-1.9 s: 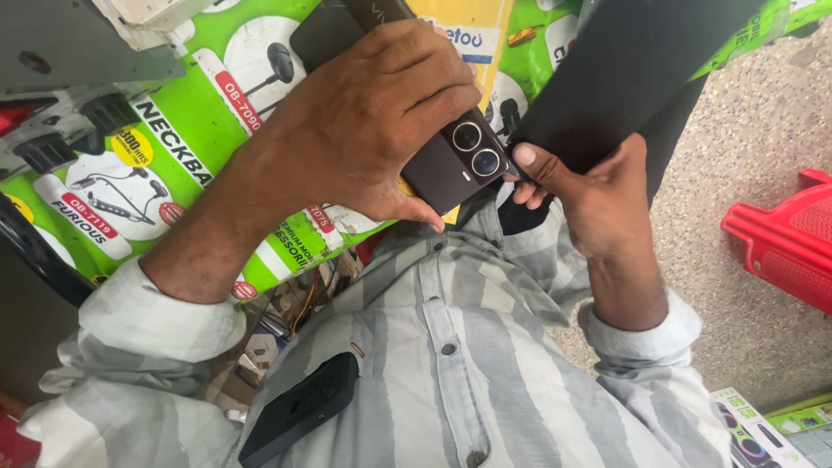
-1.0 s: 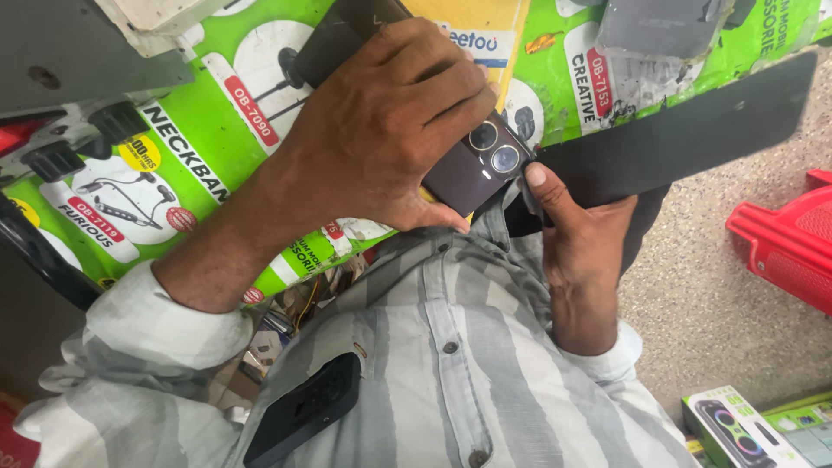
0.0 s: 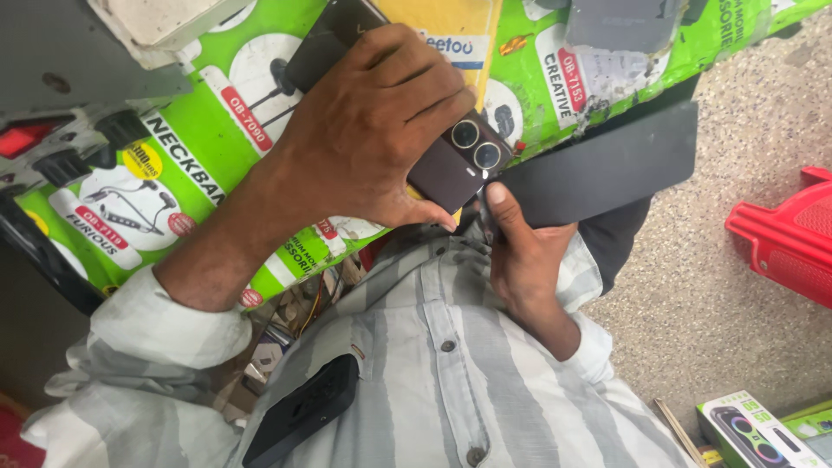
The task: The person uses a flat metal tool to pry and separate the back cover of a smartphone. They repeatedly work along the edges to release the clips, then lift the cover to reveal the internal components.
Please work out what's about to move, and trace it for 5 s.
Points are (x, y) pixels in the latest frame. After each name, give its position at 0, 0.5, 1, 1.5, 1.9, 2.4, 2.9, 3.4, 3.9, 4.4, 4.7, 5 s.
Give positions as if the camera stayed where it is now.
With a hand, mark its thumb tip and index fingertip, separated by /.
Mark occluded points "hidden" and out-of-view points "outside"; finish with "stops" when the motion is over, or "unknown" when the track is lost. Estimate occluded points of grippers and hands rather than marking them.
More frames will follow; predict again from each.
dark maroon Vivo smartphone: (398, 101) (401, 96) (386, 105) (376, 124) (376, 123) (415, 129) (415, 129) (415, 129) (415, 129) (415, 129) (388, 86) (382, 78)
flat dark gray prying sheet: (591, 166) (596, 124) (613, 86) stops
yellow spray can: hidden hidden hidden hidden hidden (656, 272) (594, 281) (596, 275) (725, 131) hidden hidden hidden
left hand: (439, 226)/(461, 99) (446, 220)/(461, 91) (452, 214)/(448, 88) (457, 212)/(443, 85) (458, 207)/(444, 83) (470, 162)/(440, 40) (445, 176)/(443, 48) (442, 184)/(443, 59) (453, 236)/(469, 128) (437, 163)/(440, 94) (454, 185)/(459, 52) (454, 183)/(455, 55)
right hand: (494, 191)/(514, 168) (517, 178)/(528, 154) (751, 119)/(735, 138) outside outside (681, 230)/(757, 153) (593, 261)/(620, 192) (587, 253)/(623, 189) (705, 115)/(750, 80) outside outside (737, 92)/(680, 127)

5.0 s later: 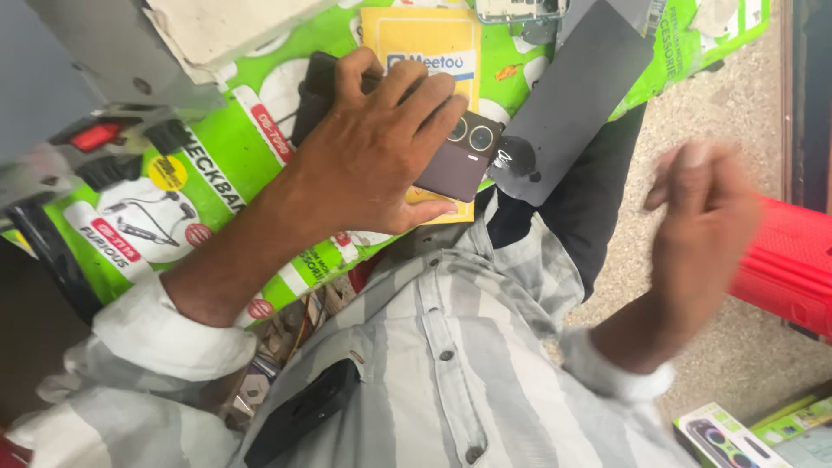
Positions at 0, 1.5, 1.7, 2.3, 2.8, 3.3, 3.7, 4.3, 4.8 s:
dark maroon Vivo smartphone: (398, 126) (412, 128) (412, 125) (407, 128) (416, 127) (412, 127) (417, 123) stops
flat dark gray prying sheet: (572, 104) (601, 128) (602, 137) (585, 169) (597, 185) (588, 169) (585, 170) (594, 135) (598, 120)
left hand: (452, 215)/(458, 104) (452, 230)/(467, 122) (451, 228)/(465, 123) (450, 229)/(463, 125) (453, 231)/(462, 122) (446, 233)/(459, 128) (445, 229)/(462, 124) (453, 230)/(468, 122) (454, 234)/(465, 128)
right hand: (703, 148)/(656, 175) (516, 178)/(521, 172) (507, 184)/(515, 171) (499, 193)/(520, 166) (495, 204)/(513, 177) (493, 204)/(513, 177) (496, 211)/(512, 181) (512, 184)/(526, 172) (523, 171)/(541, 152)

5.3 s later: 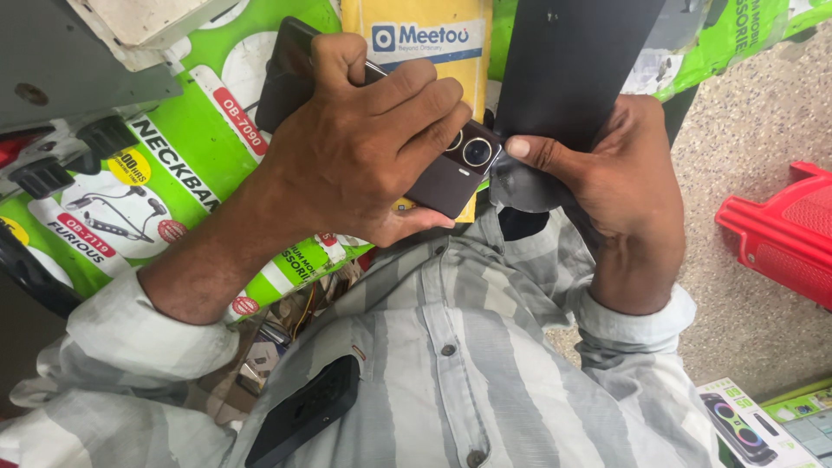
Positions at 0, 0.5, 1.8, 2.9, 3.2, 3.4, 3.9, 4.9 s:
flat dark gray prying sheet: (575, 72) (596, 73) (566, 121) (586, 101) (578, 131) (586, 122) (581, 108) (536, 70)
left hand: (438, 229)/(447, 116) (437, 234)/(457, 117) (412, 62)/outside (408, 71)/(347, 9) (417, 66)/(338, 1) (413, 71)/outside (420, 67)/outside (430, 82)/outside
right hand: (511, 147)/(521, 125) (511, 153)/(519, 137) (501, 190)/(516, 170) (525, 172)/(537, 153) (503, 190)/(520, 166) (500, 185)/(514, 164) (502, 177)/(514, 160) (498, 155)/(506, 150)

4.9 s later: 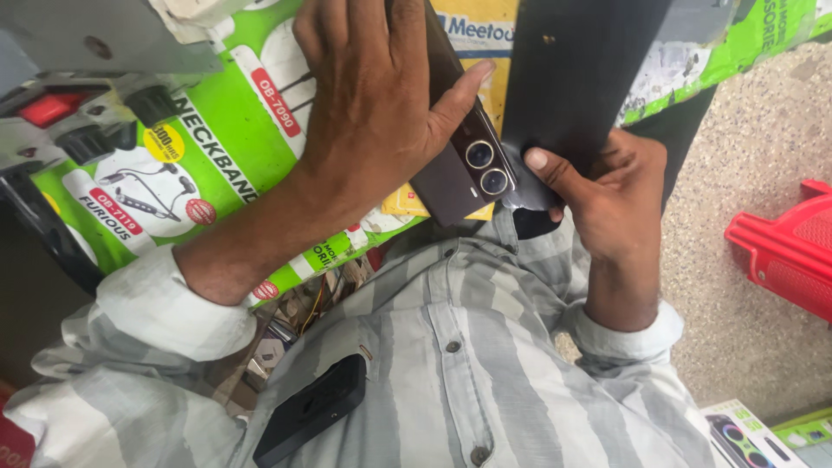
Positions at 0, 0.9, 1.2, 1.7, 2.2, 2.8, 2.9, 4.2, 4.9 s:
flat dark gray prying sheet: (580, 68) (613, 82) (565, 77) (570, 62) (593, 73) (590, 116) (585, 121) (598, 138) (607, 139)
yellow Meetoo packet: (471, 85) (471, 85) (471, 85) (471, 85) (484, 88) (502, 91) stops
left hand: (476, 71)/outside (461, 62)/outside (464, 70)/outside (464, 67)/outside (441, 47)/outside (454, 37)/outside (464, 60)/outside (455, 107)/(439, 2) (459, 103)/(431, 4)
right hand: (534, 150)/(541, 146) (548, 140)/(543, 150) (540, 130)/(537, 140) (539, 109)/(533, 117) (513, 176)/(527, 166) (492, 203)/(507, 177) (485, 202)/(503, 170) (480, 186)/(499, 176) (475, 186)/(503, 155)

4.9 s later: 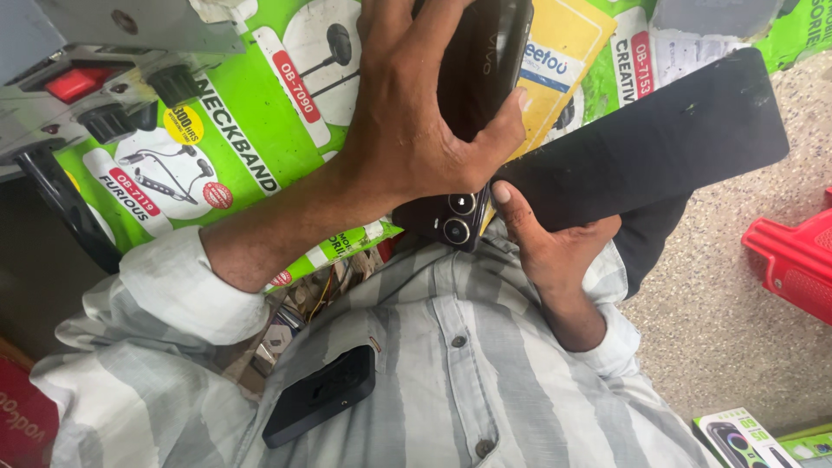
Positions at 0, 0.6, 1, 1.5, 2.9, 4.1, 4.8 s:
dark maroon Vivo smartphone: (463, 114) (452, 113) (457, 115) (461, 119) (457, 148) (467, 149) (456, 149)
flat dark gray prying sheet: (645, 143) (648, 144) (657, 145) (690, 154) (761, 161) (669, 156) (753, 137)
yellow Meetoo packet: (549, 85) (549, 85) (549, 85) (549, 85) (494, 141) (502, 132) (501, 142)
left hand: (496, 100)/outside (503, 78)/(465, 1) (484, 23)/(478, 4) (494, 56)/(472, 6) (411, 221)/(439, 97) (430, 222)/(452, 74) (382, 206)/(421, 76)
right hand: (502, 185)/(533, 155) (516, 179)/(547, 154) (524, 176)/(562, 153) (569, 161)/(595, 156) (618, 184)/(633, 179) (554, 186)/(577, 164) (624, 159)/(649, 144)

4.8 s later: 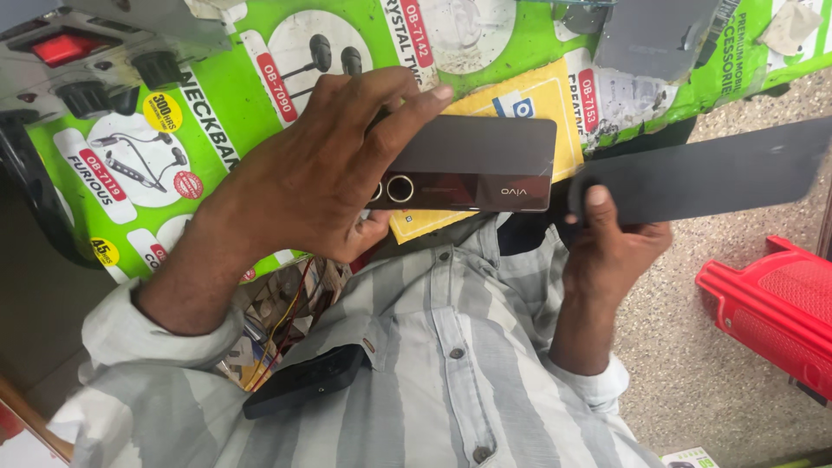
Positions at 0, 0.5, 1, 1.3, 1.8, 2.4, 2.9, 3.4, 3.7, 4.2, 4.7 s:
dark maroon Vivo smartphone: (455, 162) (452, 158) (438, 156) (432, 148) (418, 155) (397, 163) (399, 168) (405, 166) (403, 166) (404, 168) (394, 180)
flat dark gray prying sheet: (705, 172) (700, 102) (685, 123) (624, 179) (674, 199) (698, 76) (542, 15) (534, 19) (525, 19) (512, 16) (572, 52)
left hand: (382, 214)/(433, 94) (361, 190)/(334, 90) (351, 169)/(341, 88) (443, 125)/(368, 41) (468, 149)/(414, 15) (447, 136)/(400, 48) (451, 138)/(409, 58) (457, 143)/(423, 53) (457, 143)/(422, 54) (458, 147)/(422, 60) (454, 194)/(470, 93)
right hand: (598, 186)/(619, 174) (604, 134)/(615, 126) (571, 186)/(581, 173) (527, 229)/(531, 217) (567, 223)/(577, 208) (555, 127)/(589, 104) (495, 40)/outside (496, 42)/outside (495, 45)/outside (484, 51)/(510, 6) (513, 128)/(543, 82)

